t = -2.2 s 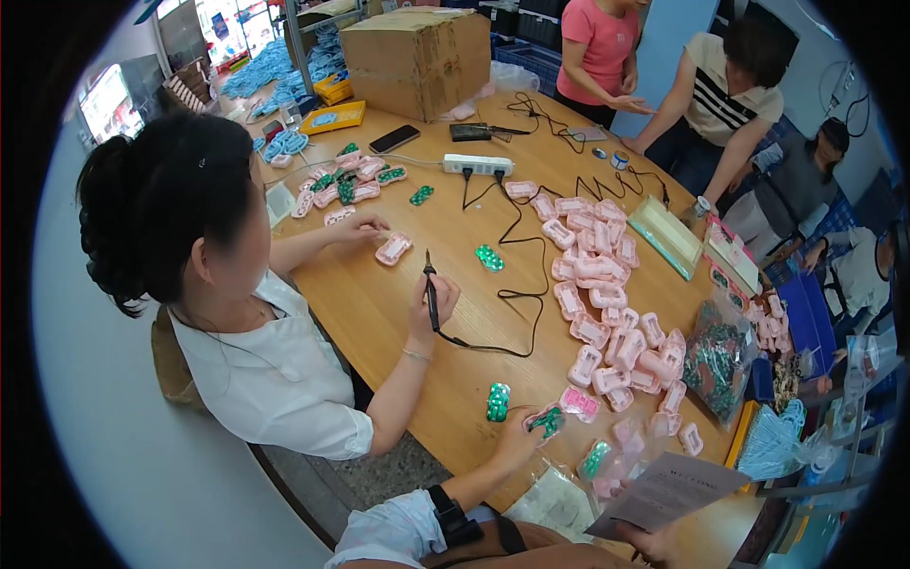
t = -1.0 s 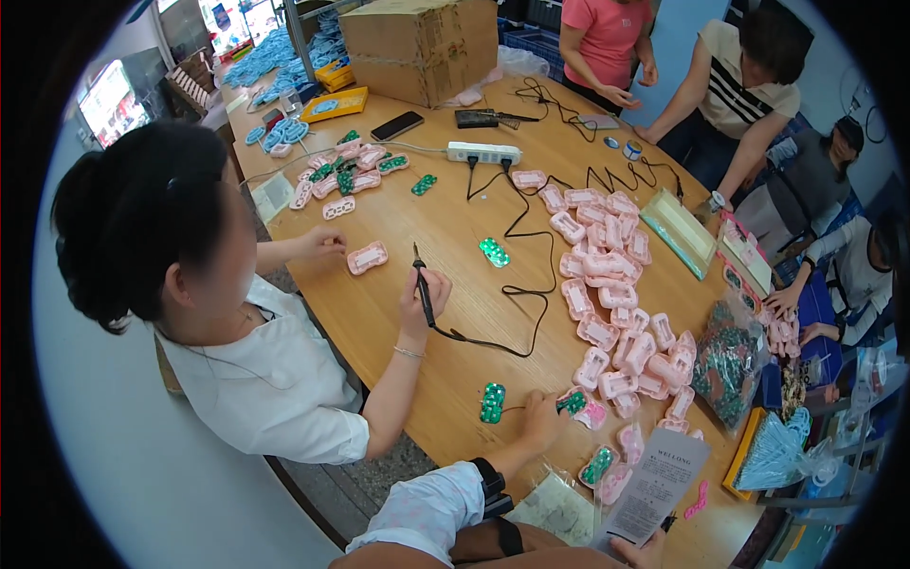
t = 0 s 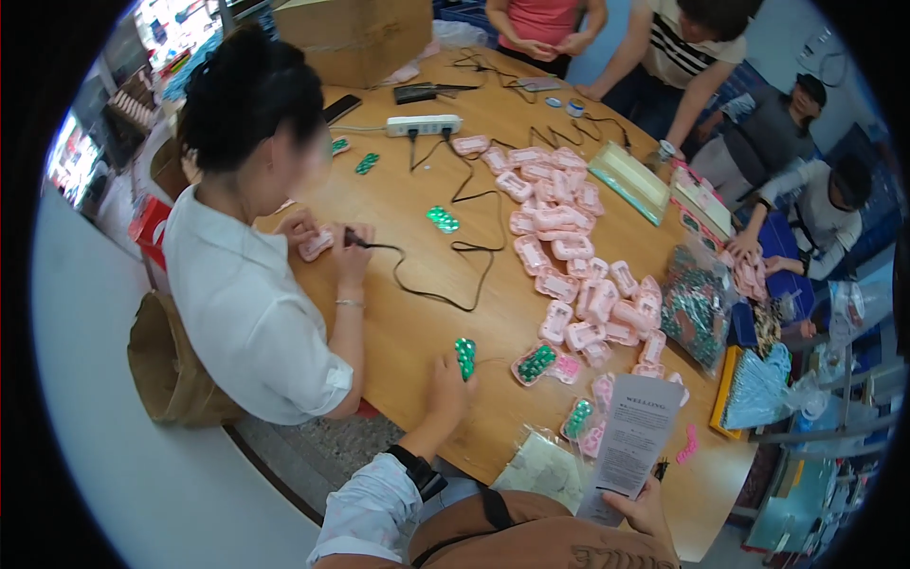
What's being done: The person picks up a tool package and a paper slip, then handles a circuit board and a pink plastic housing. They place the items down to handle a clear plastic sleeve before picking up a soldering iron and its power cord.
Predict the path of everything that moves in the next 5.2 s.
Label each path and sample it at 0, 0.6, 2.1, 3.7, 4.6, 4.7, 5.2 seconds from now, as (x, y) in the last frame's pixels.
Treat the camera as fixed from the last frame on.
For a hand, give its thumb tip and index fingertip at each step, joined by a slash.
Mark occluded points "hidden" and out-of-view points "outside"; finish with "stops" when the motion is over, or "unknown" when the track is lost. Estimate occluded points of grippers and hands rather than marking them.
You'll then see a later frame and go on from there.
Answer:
tool package with printed card and clear sleeve: (630, 444) (659, 426) (701, 504) (707, 520) stops
small white paper slip: hidden (642, 430) (642, 430) hidden (615, 425) (610, 424) (536, 467)
green circuit board: (465, 358) (468, 337) stops
pink plastic cover with buttons: (604, 391) (604, 391) (604, 391) (568, 355) (565, 347) stops
pink plastic cover with buttons: (593, 440) (593, 440) (593, 440) (580, 376) (585, 368) stops
left hand: (473, 375)/(452, 353) (616, 433)/(622, 395) (544, 477)/(541, 468) (501, 464)/(500, 456) (509, 483)/(521, 464) (511, 480)/(522, 461) (471, 460)/(475, 450)
right hand: (609, 494)/(615, 471) (607, 478)/(602, 457) (688, 508)/(682, 507) (589, 367)/(595, 363) (617, 432)/(622, 423) (617, 428)/(622, 420) (539, 475)/(536, 468)

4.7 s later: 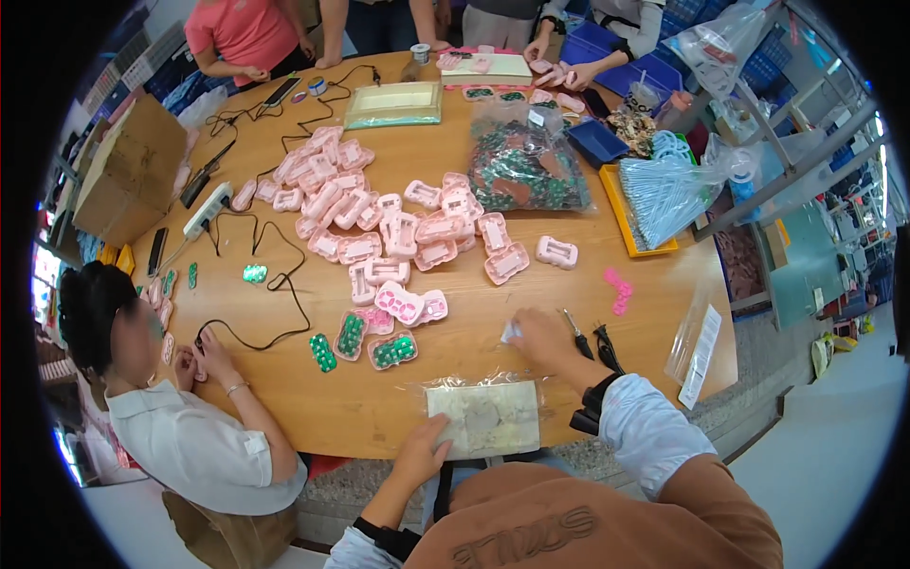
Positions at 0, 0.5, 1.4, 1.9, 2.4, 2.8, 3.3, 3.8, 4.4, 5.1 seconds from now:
black soldering iron with power cord: (584, 344) (584, 344) (579, 348) (469, 390) (441, 399) (436, 396) (388, 414) (363, 428) (375, 405) (354, 435)
small white paper slip: (510, 333) (452, 423) (463, 449) stops
left hand: (449, 445)/(445, 422) (401, 449)/(400, 438) (468, 405)/(468, 394) (478, 380)/(495, 358) (482, 401)/(476, 380) (488, 410)/(475, 387) (441, 412)/(435, 397) (416, 425)/(414, 416) (443, 407)/(435, 389) (446, 421)/(454, 384)
right hand: (520, 331)/(522, 321) (454, 431)/(452, 424) (569, 370)/(572, 371) (506, 397)/(495, 382) (490, 377)/(494, 368) (472, 378)/(480, 374) (469, 382)/(459, 356) (486, 249)/(485, 181) (466, 400)/(456, 396) (467, 409)/(457, 385)

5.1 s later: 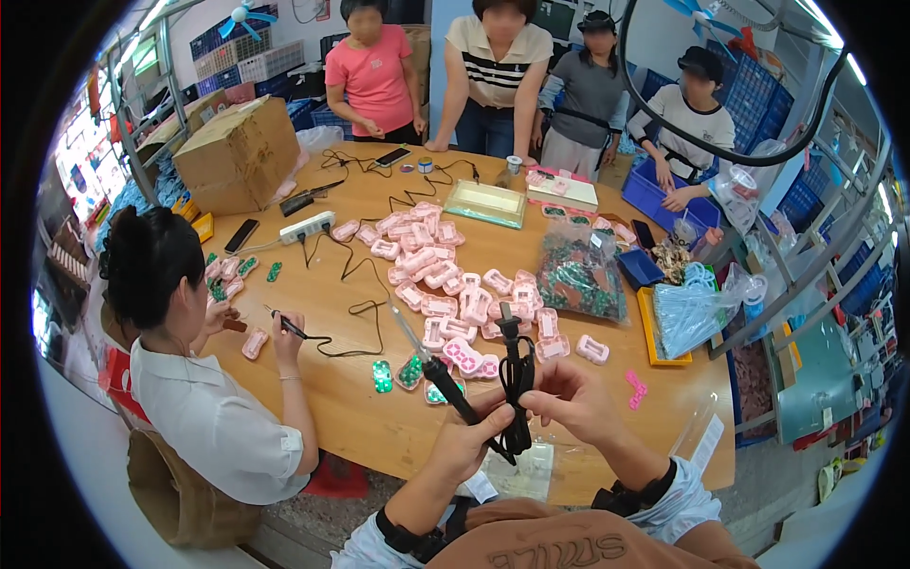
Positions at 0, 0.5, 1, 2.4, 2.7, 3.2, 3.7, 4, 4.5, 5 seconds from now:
black soldering iron with power cord: (452, 391) (436, 398) (424, 396) (419, 382) (415, 385) (410, 390) (416, 381) (439, 398) (445, 401) (436, 395)
thin black twist tie: hidden hidden hidden (512, 390) (514, 386) (507, 388) (512, 384) (519, 411) hidden hidden
left hand: (510, 407)/(518, 390) (500, 419)/(516, 413) (495, 408)/(505, 401) (493, 400)/(494, 384) (494, 398)/(494, 379) (487, 400)/(488, 381) (492, 395)/(491, 375) (508, 414)/(508, 394) (508, 422)/(516, 403) (502, 418)/(511, 395)
right hand: (533, 393)/(525, 383) (520, 382)/(516, 370) (518, 417)/(526, 407) (522, 404)/(532, 404) (531, 377)/(535, 383) (520, 403)/(510, 391) (521, 410)/(515, 418) (529, 409)/(522, 422) (533, 402)/(525, 403) (530, 409)/(519, 417)

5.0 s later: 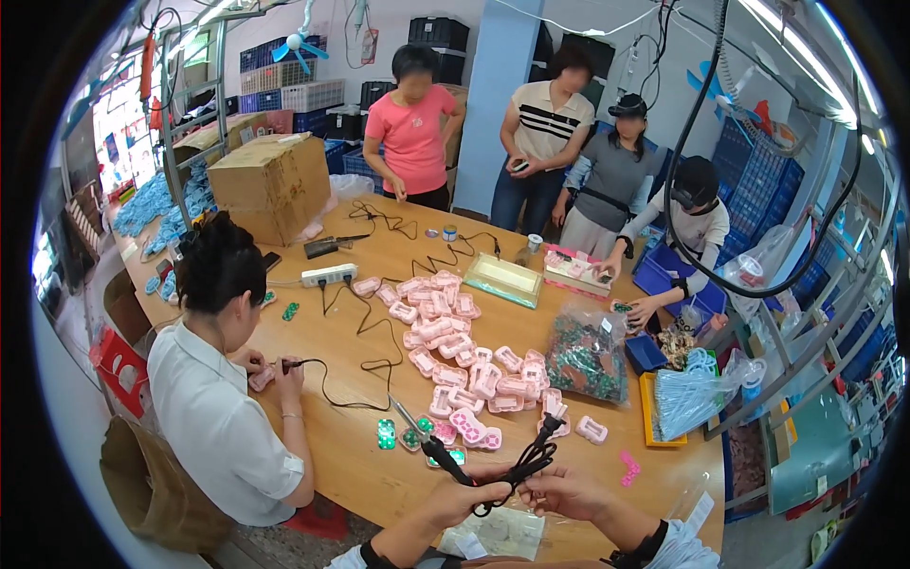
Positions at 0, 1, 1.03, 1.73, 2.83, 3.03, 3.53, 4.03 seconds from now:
black soldering iron with power cord: (446, 461) (436, 455) (437, 454) (440, 448) (439, 459) (434, 462) (376, 432) (429, 448)
left hand: (507, 488)/(517, 468) (499, 472)/(503, 456) (499, 471)/(502, 457) (499, 468)/(502, 454) (499, 464)/(496, 445) (502, 468)/(498, 448) (455, 442)/(455, 424) (501, 466)/(501, 445)
right hand: (533, 482)/(522, 489) (516, 477)/(513, 488) (516, 476)/(514, 488) (525, 473)/(529, 471) (529, 460)/(518, 467) (525, 466)/(512, 475) (532, 469)/(533, 475) (528, 470)/(518, 476)

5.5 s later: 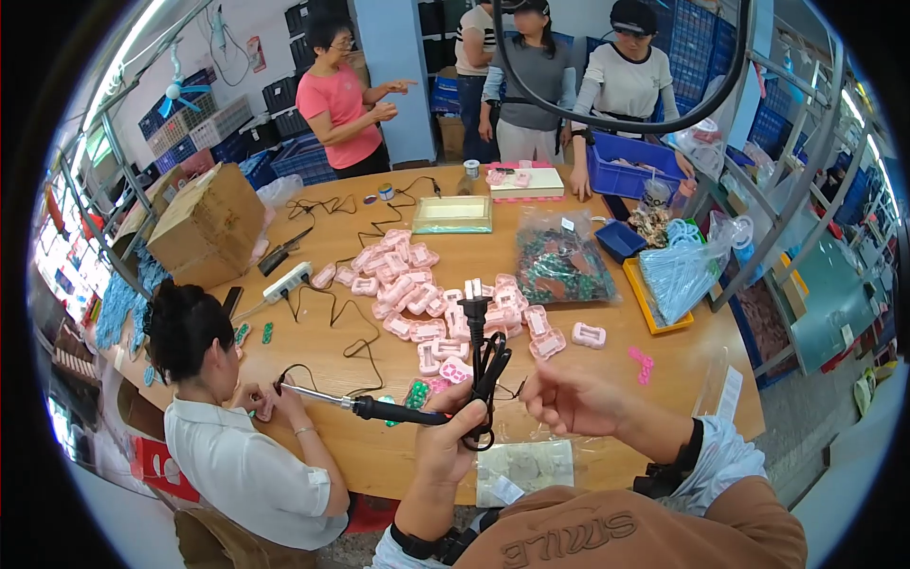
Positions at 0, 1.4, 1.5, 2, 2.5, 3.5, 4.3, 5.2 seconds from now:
tool package with printed card and clear sleeve: (727, 393) (727, 393) (727, 393) (727, 393) (735, 385) (723, 361) (604, 418) (534, 483)
black soldering iron with power cord: (392, 413) (379, 416) (379, 410) (407, 413) (510, 383) (486, 469) (464, 523) outside
thin black twist tie: (513, 391) (535, 371) (603, 346) hidden hidden hidden hidden hidden
left hand: (480, 408)/(477, 380) (466, 412)/(463, 380) (454, 411)/(452, 384) (454, 420)/(462, 414) (502, 440)/(507, 439) (533, 465)/(531, 452) (511, 509)/(506, 494) outside
right hand: (546, 361)/(523, 395) (555, 382)/(552, 376) (609, 376)/(607, 372) (676, 456)/(678, 453) (693, 398)/(723, 410) (708, 406)/(706, 402) (628, 432)/(618, 422) (583, 510)/(573, 510)

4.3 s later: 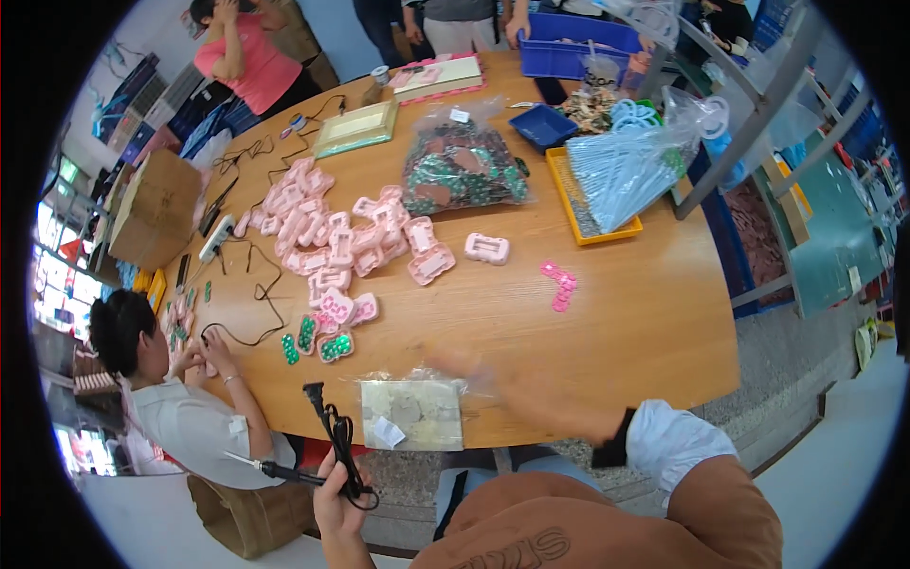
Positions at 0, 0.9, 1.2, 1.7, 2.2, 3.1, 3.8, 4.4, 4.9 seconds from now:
tool package with printed card and clear sleeve: (462, 370) (402, 432) (427, 392) (447, 401) (447, 497) (640, 334) (633, 351) stops
black soldering iron with power cord: (291, 474) (273, 542) (265, 532) (300, 457) (302, 524) (370, 428) (333, 450) (331, 456) (340, 438)
left hand: (342, 465)/(345, 446) (304, 532)/(305, 517) (295, 522)/(293, 501) (325, 512)/(330, 501) (347, 527)/(346, 508) (382, 485)/(383, 470) (392, 456)/(397, 431) (392, 458)/(399, 427) (385, 446)/(407, 437)
right hand: (528, 379)/(519, 363) (477, 464)/(467, 461) (483, 428)/(468, 415) (498, 428)/(499, 417) (513, 472)/(503, 462) (647, 328)/(657, 314) (556, 359)/(556, 343) (398, 430)/(393, 411) (445, 393)/(434, 394)

